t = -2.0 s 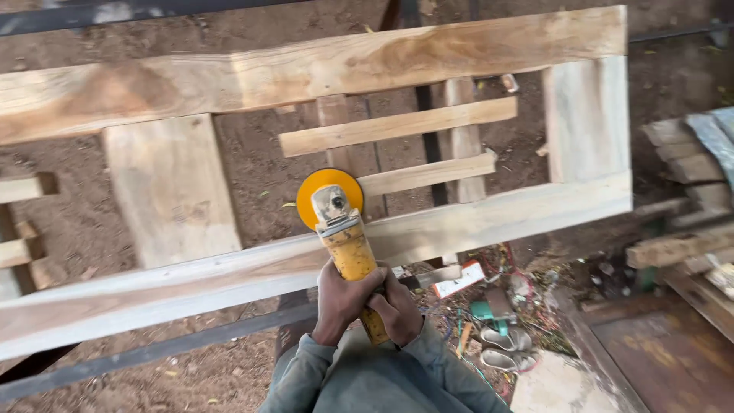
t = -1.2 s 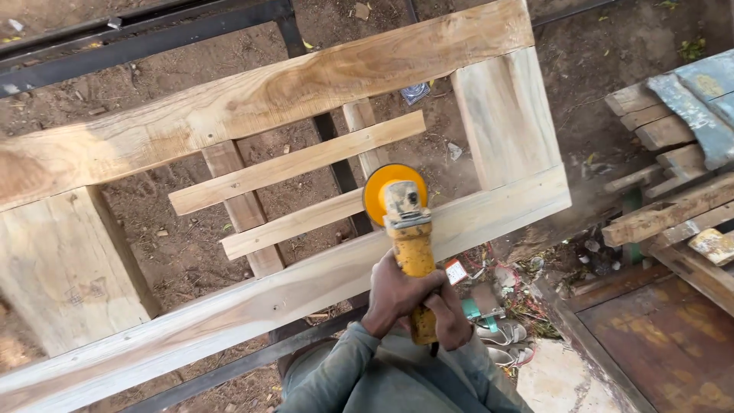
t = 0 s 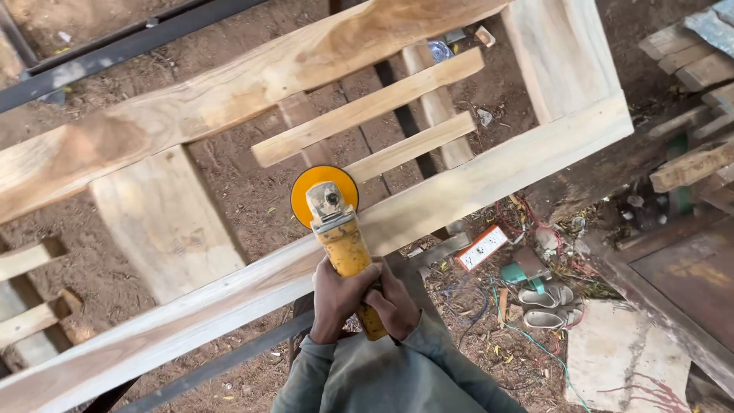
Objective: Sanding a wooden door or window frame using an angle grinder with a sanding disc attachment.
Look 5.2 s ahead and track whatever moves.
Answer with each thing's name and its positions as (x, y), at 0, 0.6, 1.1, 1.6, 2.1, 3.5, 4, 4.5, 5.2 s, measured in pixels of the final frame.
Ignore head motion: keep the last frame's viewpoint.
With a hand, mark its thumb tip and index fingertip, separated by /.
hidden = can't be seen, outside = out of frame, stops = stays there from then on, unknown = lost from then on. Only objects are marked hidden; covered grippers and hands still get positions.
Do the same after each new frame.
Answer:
yellow angle grinder with sanding disc: (338, 237) (373, 227) (478, 184) (462, 185) (402, 203) (447, 184) (506, 167) (433, 172) (406, 180)
left hand: (377, 266)/(366, 261) (418, 256)/(408, 251) (522, 210)/(503, 205) (510, 215)/(489, 213) (444, 237)/(427, 235) (486, 213)/(470, 209) (541, 199)/(514, 189) (473, 206)/(450, 201) (442, 217)/(425, 216)
right hand: (371, 292)/(365, 270) (404, 302)/(398, 248) (484, 260)/(493, 226) (465, 265)/(473, 230) (407, 285)/(414, 249) (453, 261)/(465, 226) (491, 239)/(503, 210) (429, 249)/(440, 214) (406, 263)/(415, 230)

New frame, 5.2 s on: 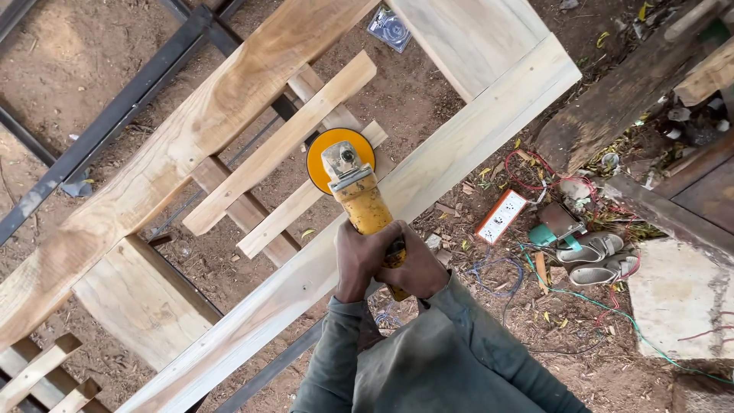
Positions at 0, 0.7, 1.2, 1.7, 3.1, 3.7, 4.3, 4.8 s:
yellow angle grinder with sanding disc: (358, 195) (305, 234) (312, 235) (386, 164) (345, 220) (291, 282) (356, 252) (349, 250)
left hand: (396, 224)/(387, 224) (342, 261)/(337, 259) (350, 257)/(348, 255) (421, 195)/(410, 195) (377, 248)/(372, 242) (330, 303)/(325, 295) (376, 281)/(361, 268) (376, 274)/(366, 262)
right hand: (375, 273)/(382, 237) (332, 310)/(338, 270) (337, 306)/(346, 261) (396, 246)/(402, 208) (366, 296)/(371, 256) (320, 354)/(326, 301) (394, 318)/(390, 271) (396, 316)/(386, 266)

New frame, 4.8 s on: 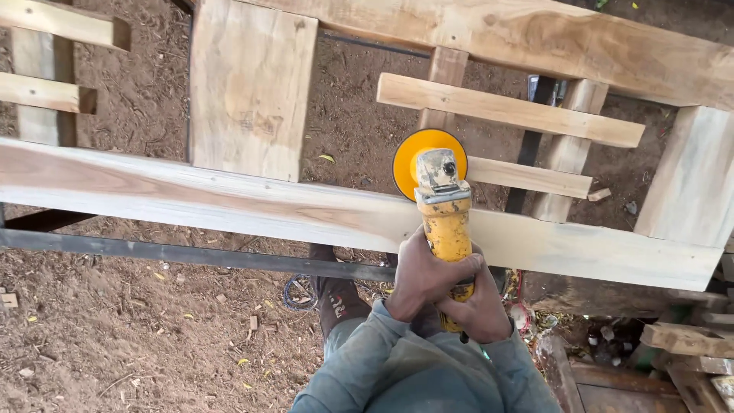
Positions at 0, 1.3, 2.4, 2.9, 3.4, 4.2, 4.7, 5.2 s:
yellow angle grinder with sanding disc: (445, 213) (543, 220) (540, 192) (534, 191) (475, 192) (559, 206) (564, 202) (540, 203)
left hand: (479, 259)/(458, 237) (577, 263)/(553, 238) (555, 246)/(533, 230) (549, 247)/(526, 232) (497, 240)/(481, 233) (575, 260)/(553, 247) (580, 257)/(555, 244) (559, 256)/(536, 246)
right hand: (434, 299)/(451, 250) (504, 294)/(522, 268) (500, 261)/(519, 230) (487, 262)/(507, 234) (451, 269)/(469, 232) (513, 274)/(532, 248) (518, 272)/(535, 247) (495, 274)/(513, 245)

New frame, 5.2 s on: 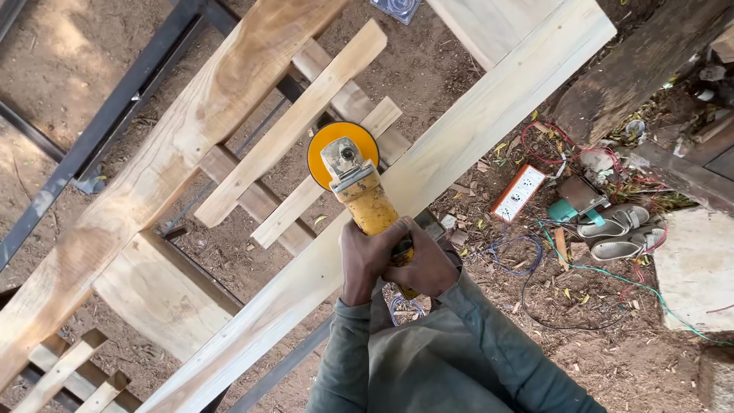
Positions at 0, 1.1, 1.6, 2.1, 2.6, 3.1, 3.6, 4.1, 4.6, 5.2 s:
yellow angle grinder with sanding disc: (361, 194) (299, 276) (351, 243) (315, 269) (366, 231) (422, 188) (455, 144) (358, 187) (363, 173) (350, 187)
left hand: (402, 223)/(394, 223) (339, 297)/(341, 289) (366, 280)/(354, 264) (341, 285)/(339, 275) (395, 247)/(389, 241) (447, 210)/(432, 202) (476, 182)/(454, 175) (402, 215)/(389, 210) (406, 201)/(391, 203) (393, 214)/(381, 218)
right hand: (380, 274)/(386, 233) (340, 342)/(344, 296) (402, 303)/(403, 270) (367, 328)/(356, 283) (411, 301)/(404, 258) (464, 263)/(464, 229) (479, 225)/(485, 192) (378, 265)/(387, 216) (383, 255)/(389, 217) (371, 267)/(377, 229)

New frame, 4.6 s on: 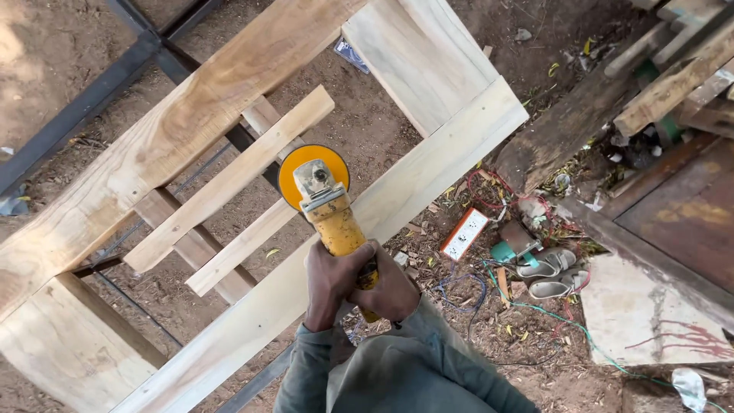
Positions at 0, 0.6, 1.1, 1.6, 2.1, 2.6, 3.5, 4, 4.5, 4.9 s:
yellow angle grinder with sanding disc: (330, 215) (316, 227) (269, 284) (207, 350) (240, 311) (285, 281) (407, 199) (367, 205) (338, 218) (317, 230)
left hand: (369, 245)/(355, 245) (356, 257)/(345, 259) (309, 315)/(306, 308) (258, 368)/(259, 361) (284, 328)/(286, 323) (330, 296)/(329, 293) (443, 231)/(426, 221) (411, 240)/(398, 234) (378, 251)/(366, 249) (353, 266)/(344, 265)
right hand: (345, 295)/(353, 257) (333, 307)/(341, 268) (291, 364)/(304, 318) outside/(253, 369) (272, 385)/(281, 333) (330, 351)/(334, 306) (432, 282)/(436, 250) (386, 284)/(395, 245) (351, 296)/(359, 259) (329, 312)/(339, 275)

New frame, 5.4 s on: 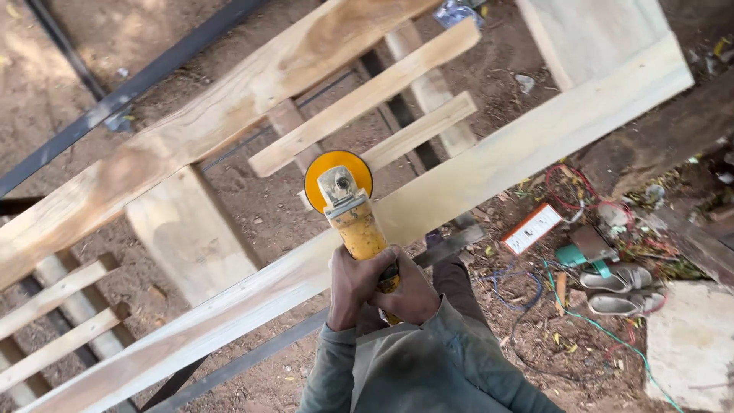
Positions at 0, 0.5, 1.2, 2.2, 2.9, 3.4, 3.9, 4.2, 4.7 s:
yellow angle grinder with sanding disc: (353, 221) (298, 277) (343, 240) (508, 146) (458, 172) (351, 238) (307, 274) (369, 243) (314, 259)
left hand: (390, 250)/(381, 248) (339, 300)/(336, 294) (386, 258)/(383, 255) (541, 179)/(517, 166) (502, 202)/(481, 198) (392, 266)/(385, 260) (353, 297)/(349, 289) (398, 275)/(382, 262) (352, 276)/(347, 270)
right hand: (364, 297)/(375, 261) (318, 357)/(329, 298) (382, 312)/(380, 268) (503, 234)/(516, 199) (460, 252)/(468, 220) (367, 314)/(377, 273) (332, 349)/(339, 289) (391, 322)/(399, 286) (351, 324)/(357, 279)

